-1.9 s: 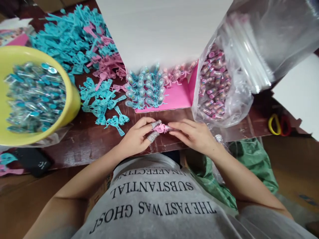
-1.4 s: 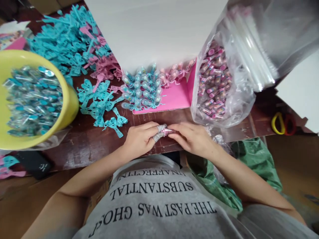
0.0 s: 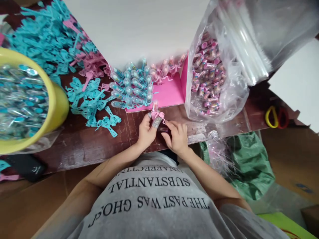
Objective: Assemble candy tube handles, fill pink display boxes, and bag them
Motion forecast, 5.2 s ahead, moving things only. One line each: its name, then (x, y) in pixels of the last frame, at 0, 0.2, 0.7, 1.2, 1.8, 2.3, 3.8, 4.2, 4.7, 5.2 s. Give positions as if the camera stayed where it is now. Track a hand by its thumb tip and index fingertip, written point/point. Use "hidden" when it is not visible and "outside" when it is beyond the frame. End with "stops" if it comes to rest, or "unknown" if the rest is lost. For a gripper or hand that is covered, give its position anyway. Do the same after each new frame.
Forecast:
pink plastic handle: (157, 116) (158, 122) (150, 128) (153, 125) (170, 129) (168, 74) hidden hidden hidden hidden
pink-capped candy tube: (156, 108) (159, 114) (153, 117) (158, 115) (182, 110) (164, 69) hidden hidden hidden hidden
pink-capped candy tube: (164, 130) (165, 131) (162, 124) (164, 126) (187, 128) (178, 69) hidden hidden hidden hidden
pink plastic handle: hidden hidden hidden hidden hidden hidden hidden (158, 129) (164, 126) (158, 125)
pink-capped candy tube: hidden hidden hidden hidden hidden hidden (209, 92) (165, 125) (173, 124) (165, 118)
left hand: (159, 118)/(158, 116) (162, 123)/(158, 122) (154, 130)/(153, 129) (157, 128)/(155, 126) (170, 127)/(168, 130) (150, 84)/(156, 77) unknown
right hand: (161, 131)/(163, 119) (160, 136)/(160, 130) (165, 126)/(164, 119) (166, 131)/(165, 123) (183, 133)/(169, 116) (176, 75)/(179, 73) (204, 98)/(202, 89) (169, 129)/(162, 122) (171, 128)/(175, 128) (212, 110)/(210, 109)

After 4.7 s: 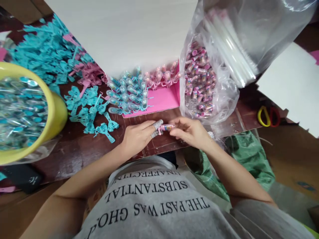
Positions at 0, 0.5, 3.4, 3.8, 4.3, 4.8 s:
pink-capped candy tube: (168, 127) (161, 122) hidden hidden hidden hidden
pink plastic handle: hidden hidden (96, 121) (150, 134) (160, 132) (159, 127)
pink-capped candy tube: hidden hidden (196, 81) (185, 108) (164, 131) (165, 122)
left hand: (151, 130)/(160, 125) (162, 135)/(160, 132) (102, 128)/(105, 122) (151, 132)/(154, 136) (158, 134)/(162, 136) (159, 133)/(161, 129)
right hand: (166, 131)/(170, 131) (206, 112)/(204, 111) (187, 87)/(190, 84) (183, 112)/(180, 105) (170, 134)/(164, 130) (190, 112)/(187, 109)

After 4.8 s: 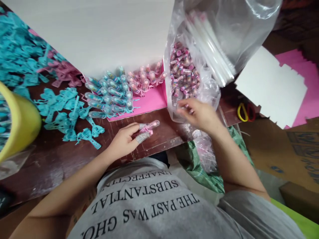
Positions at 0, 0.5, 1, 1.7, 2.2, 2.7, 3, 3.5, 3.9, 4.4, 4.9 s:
pink plastic handle: (148, 129) (149, 129) (146, 130) (144, 134) (158, 146) (155, 85) (153, 83) hidden hidden hidden hidden
pink-capped candy tube: (154, 124) (151, 120) (150, 120) (153, 127) (164, 135) (152, 76) hidden hidden hidden hidden hidden
pink-capped candy tube: (188, 110) (165, 122) (157, 130) (156, 136) (170, 144) (164, 84) (160, 81) hidden hidden hidden hidden
pink-capped candy tube: hidden hidden hidden hidden hidden hidden hidden hidden (182, 103) (149, 125) (143, 126)
left hand: (148, 136)/(150, 132) (155, 133)/(152, 130) (151, 135)/(151, 131) (147, 137)/(148, 136) (159, 143)/(160, 132) (136, 89)/(140, 93) (136, 87)/(144, 86) (149, 86)/(155, 88) (163, 125)/(165, 118) (146, 130)/(149, 124) (140, 132)/(143, 126)
right hand: (177, 113)/(175, 110) (169, 125)/(165, 112) (157, 135)/(159, 127) (154, 137)/(153, 138) (169, 143)/(155, 139) (160, 89)/(163, 85) (157, 84)/(159, 79) (173, 85)/(168, 75) (179, 106)/(178, 104) (151, 128)/(150, 127) (144, 130)/(142, 127)

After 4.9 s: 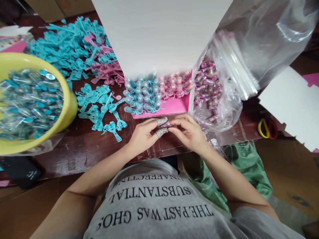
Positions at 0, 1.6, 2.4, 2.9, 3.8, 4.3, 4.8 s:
pink-capped candy tube: (169, 124) (164, 130) (171, 129) (173, 126) (167, 132) (167, 133) (168, 128)
pink plastic handle: hidden hidden hidden (114, 121) (161, 134) stops
left hand: (165, 130)/(168, 125) (101, 78)/(93, 68) (105, 78)/(103, 72) (123, 128)/(129, 121) (156, 134)/(162, 133) (154, 135)/(160, 133) (168, 141)/(165, 136)
right hand: (170, 128)/(169, 125) (165, 134)/(170, 134) (171, 129)/(169, 119) (175, 129)/(168, 118) (167, 136)/(163, 131) (167, 133)/(167, 135) (208, 117)/(204, 115)

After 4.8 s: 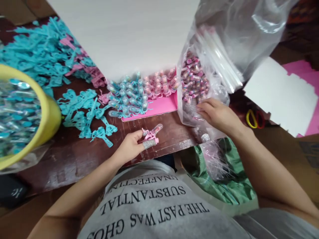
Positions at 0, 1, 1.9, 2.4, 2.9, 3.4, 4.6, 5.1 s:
pink-capped candy tube: (157, 129) (152, 128) (167, 135) hidden hidden hidden hidden hidden
pink-capped candy tube: (200, 108) (158, 138) (172, 136) (158, 98) hidden hidden hidden hidden
pink plastic handle: hidden hidden hidden hidden hidden (151, 135) (159, 133) (161, 131)
pink-capped candy tube: hidden hidden hidden hidden hidden (183, 102) (164, 127) (166, 123)
left hand: (157, 142)/(156, 137) (151, 141)/(151, 137) (147, 144)/(146, 144) (108, 94)/(100, 86) unknown
right hand: (196, 114)/(193, 112) (158, 139)/(157, 136) (168, 136)/(158, 134) (156, 103)/(162, 102) (167, 94)/(165, 89) (181, 105)/(180, 99) (188, 100)/(192, 94) (175, 138)/(168, 132)

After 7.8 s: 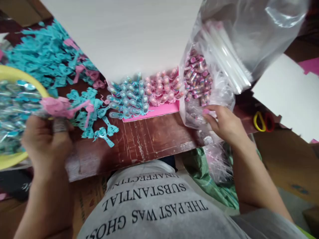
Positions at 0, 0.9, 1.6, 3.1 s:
pink plastic handle: hidden (146, 140) (152, 139) (156, 135)
pink-capped candy tube: (208, 112) (149, 138) (158, 139) (158, 126)
right hand: (202, 117)/(201, 110) (155, 141)/(146, 137) (156, 143)/(153, 137) (174, 131)/(174, 123)

